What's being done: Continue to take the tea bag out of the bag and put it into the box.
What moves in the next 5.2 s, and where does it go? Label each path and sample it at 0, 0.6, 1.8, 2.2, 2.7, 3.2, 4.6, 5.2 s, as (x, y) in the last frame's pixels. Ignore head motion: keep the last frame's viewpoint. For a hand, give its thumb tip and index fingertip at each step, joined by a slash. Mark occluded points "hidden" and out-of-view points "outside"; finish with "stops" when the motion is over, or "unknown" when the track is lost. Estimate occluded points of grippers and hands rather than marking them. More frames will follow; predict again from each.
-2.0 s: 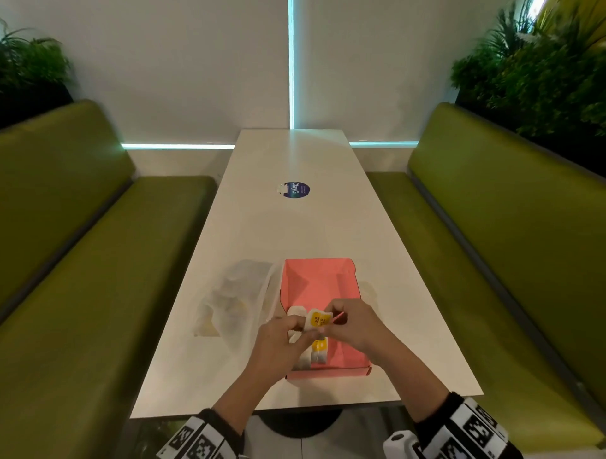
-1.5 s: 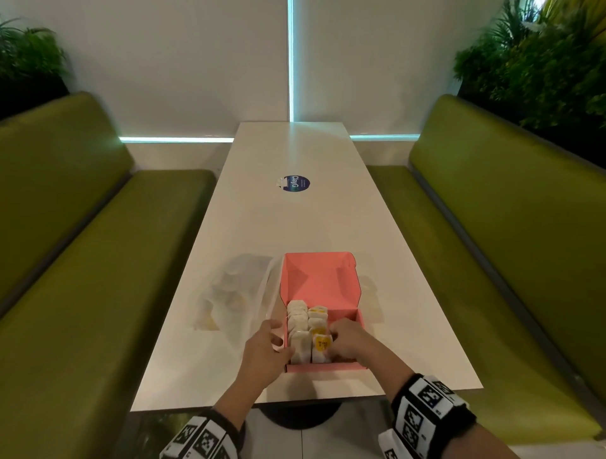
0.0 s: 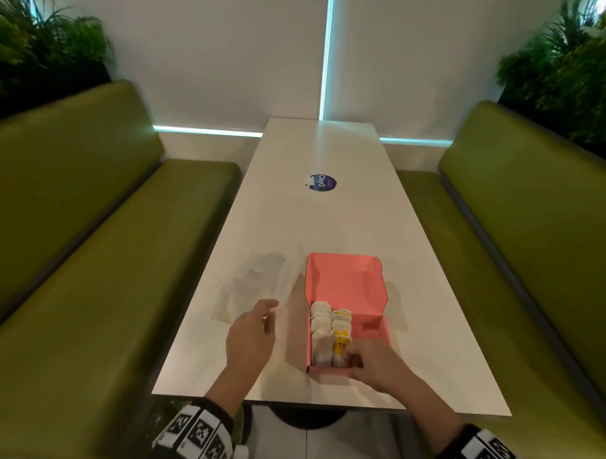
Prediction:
translucent plastic bag: (253, 288) (251, 321) (264, 326) (251, 332) (229, 325) (239, 322) (236, 318) (236, 318)
bunch of tea bags: hidden hidden hidden (245, 331) (290, 258) (311, 267) (304, 326) (306, 321)
left hand: (273, 312)/(277, 303) (216, 346)/(225, 294) (234, 361)/(237, 298) (232, 348)/(223, 288) (266, 341)/(254, 293) (283, 357)/(269, 324) (302, 292)/(322, 297) (314, 320)/(324, 308)
right hand: (348, 369)/(345, 366) (278, 331)/(277, 334) (254, 336)/(256, 323) (257, 319)/(244, 312) (282, 261)/(283, 236) (303, 266)/(306, 242) (314, 301)/(310, 298) (343, 278)/(337, 273)

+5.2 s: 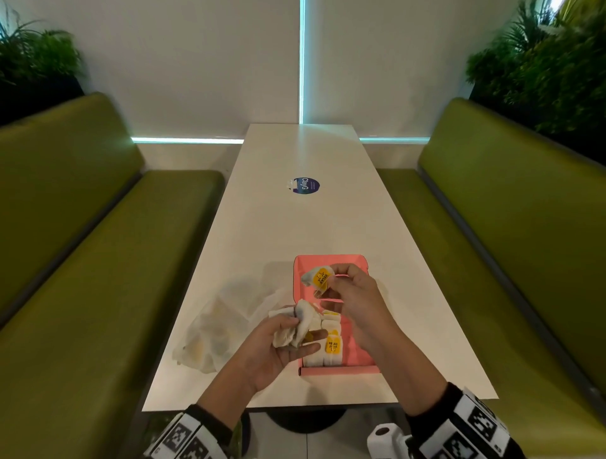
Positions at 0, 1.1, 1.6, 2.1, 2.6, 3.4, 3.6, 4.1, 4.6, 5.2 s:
bunch of tea bags: (294, 324) (270, 321) (271, 319) (301, 334) (282, 327) (296, 325) (291, 321) (291, 321) (290, 321) (287, 315)
tea bag with yellow tag: (318, 278) (340, 272) (325, 307) (327, 296) (322, 333) (323, 325) (333, 297) (319, 322) (316, 309) (313, 302)
left hand: (301, 321)/(312, 310) (284, 314)/(283, 296) (285, 299)/(292, 303) (322, 322)/(324, 321) (300, 309)/(304, 309) (324, 318)/(327, 306) (321, 313)/(315, 288) (316, 311)/(318, 320) (317, 308)/(315, 304) (309, 301)/(309, 296)
right hand: (328, 278)/(322, 274) (339, 266)/(334, 266) (330, 315)/(321, 289) (331, 293)/(332, 287) (321, 327)/(322, 321) (327, 318)/(326, 316) (339, 289)/(340, 289) (333, 315)/(337, 311) (331, 308)/(334, 329) (336, 291)/(325, 292)

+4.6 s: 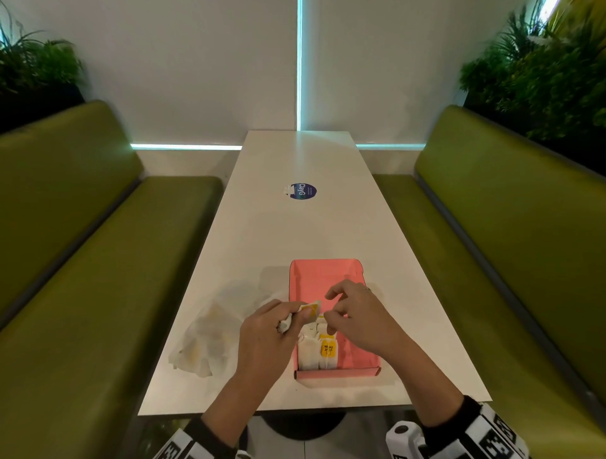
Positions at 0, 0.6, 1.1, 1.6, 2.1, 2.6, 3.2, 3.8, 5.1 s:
bunch of tea bags: (285, 324) (281, 317) (278, 318) (287, 331) (293, 341) (285, 328) (284, 324) (292, 323) (320, 347)
tea bag with yellow tag: (311, 311) (307, 304) (304, 304) (313, 318) (320, 317) (314, 311) (311, 305) (321, 313) (337, 358)
left hand: (311, 311)/(310, 306) (303, 303)/(303, 299) (302, 304)/(300, 300) (311, 317)/(310, 310) (317, 320)/(318, 309) (307, 309)/(307, 304) (303, 305)/(305, 305) (317, 306)/(315, 309) (323, 342)/(320, 337)
right hand: (326, 311)/(328, 331) (329, 294)/(319, 294) (311, 348)/(321, 283) (317, 316)/(318, 322) (318, 328)/(305, 303) (312, 325)/(318, 319) (305, 322)/(311, 319) (322, 307)/(326, 305) (337, 360)/(346, 366)

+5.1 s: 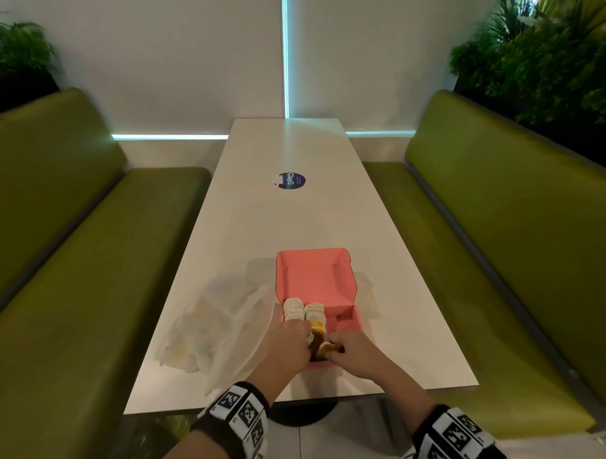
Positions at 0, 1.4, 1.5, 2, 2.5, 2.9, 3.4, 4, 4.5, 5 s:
bunch of tea bags: (309, 339) (282, 342) (282, 341) (272, 311) (273, 323) (266, 319) (276, 317) (282, 318) (279, 316) (275, 315)
tea bag with yellow tag: (326, 349) (314, 337) (314, 337) (315, 341) (316, 346) stops
tea bag with yellow tag: hidden hidden hidden (290, 322) (294, 316) (305, 302) (312, 307) (308, 320) (306, 314) (316, 302)
left hand: (311, 334)/(309, 328) (299, 349)/(289, 345) (300, 348)/(289, 342) (291, 294)/(289, 309) (272, 289)/(280, 310) (277, 297)/(283, 300) (299, 313)/(298, 308) (306, 316)/(306, 304) (302, 309)/(303, 316) (298, 306)/(299, 301)
right hand: (326, 351)/(334, 357) (313, 338)/(315, 326) (318, 346)/(313, 340) (292, 319)/(296, 315) (298, 317)/(304, 314) (308, 300)/(313, 299) (316, 298)/(315, 296) (311, 315)/(311, 307) (309, 307)/(314, 301) (318, 296)/(319, 303)

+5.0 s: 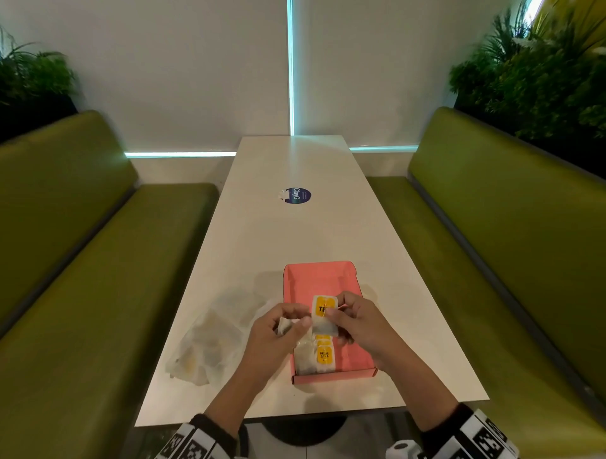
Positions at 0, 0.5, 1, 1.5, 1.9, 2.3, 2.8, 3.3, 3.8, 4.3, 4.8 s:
bunch of tea bags: (285, 326) (289, 325) (287, 321) (280, 322) (281, 318) (282, 319) (281, 317) (295, 328) (301, 337) (283, 320) (287, 321)
tea bag with yellow tag: (325, 314) (326, 317) (327, 321) (331, 329) (333, 333) (332, 335) (335, 330) (329, 323) (319, 307) (314, 312) (317, 316)
left hand: (307, 318)/(308, 313) (317, 315)/(310, 313) (305, 317)/(307, 319) (300, 310)/(298, 316) (297, 311)/(301, 304) (298, 305)/(303, 304) (301, 307)/(305, 306) (315, 316)/(317, 308) (321, 321)/(320, 312) (298, 303)/(305, 299) (301, 300)/(303, 287)
right hand: (326, 307)/(328, 314) (323, 321)/(324, 319) (326, 316)/(326, 321) (327, 322)/(333, 329) (327, 329)/(333, 333) (328, 329)/(330, 335) (331, 325)/(335, 331) (324, 314)/(326, 321) (319, 303)/(322, 314) (317, 303)/(310, 308) (311, 311)/(317, 316)

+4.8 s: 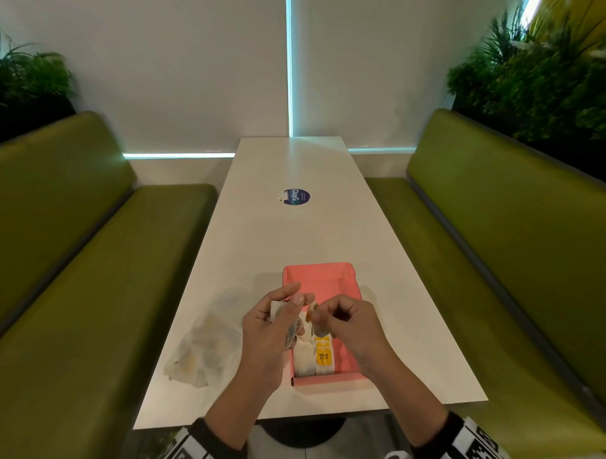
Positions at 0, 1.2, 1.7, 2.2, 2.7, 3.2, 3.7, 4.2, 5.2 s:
bunch of tea bags: (287, 323) (290, 318) (283, 308) (277, 302) (273, 300) (284, 315) (300, 322) (304, 314) (307, 335)
tea bag with yellow tag: (316, 318) (320, 328) (320, 323) (327, 310) (331, 307) (332, 309) (326, 303) (324, 290) (347, 316)
left hand: (300, 301)/(303, 288) (312, 314)/(309, 304) (304, 302)/(307, 305) (299, 293)/(300, 292) (297, 293)/(294, 286) (293, 314)/(309, 307) (322, 324)/(319, 321) (327, 308)/(326, 289) (322, 344)/(319, 328)
right hand: (310, 313)/(317, 318) (314, 328)/(319, 324) (322, 330)/(319, 325) (321, 317)/(328, 288) (326, 308)/(328, 305) (327, 311)/(328, 309) (323, 304)/(324, 297) (323, 290)/(322, 284) (338, 323)/(346, 322)

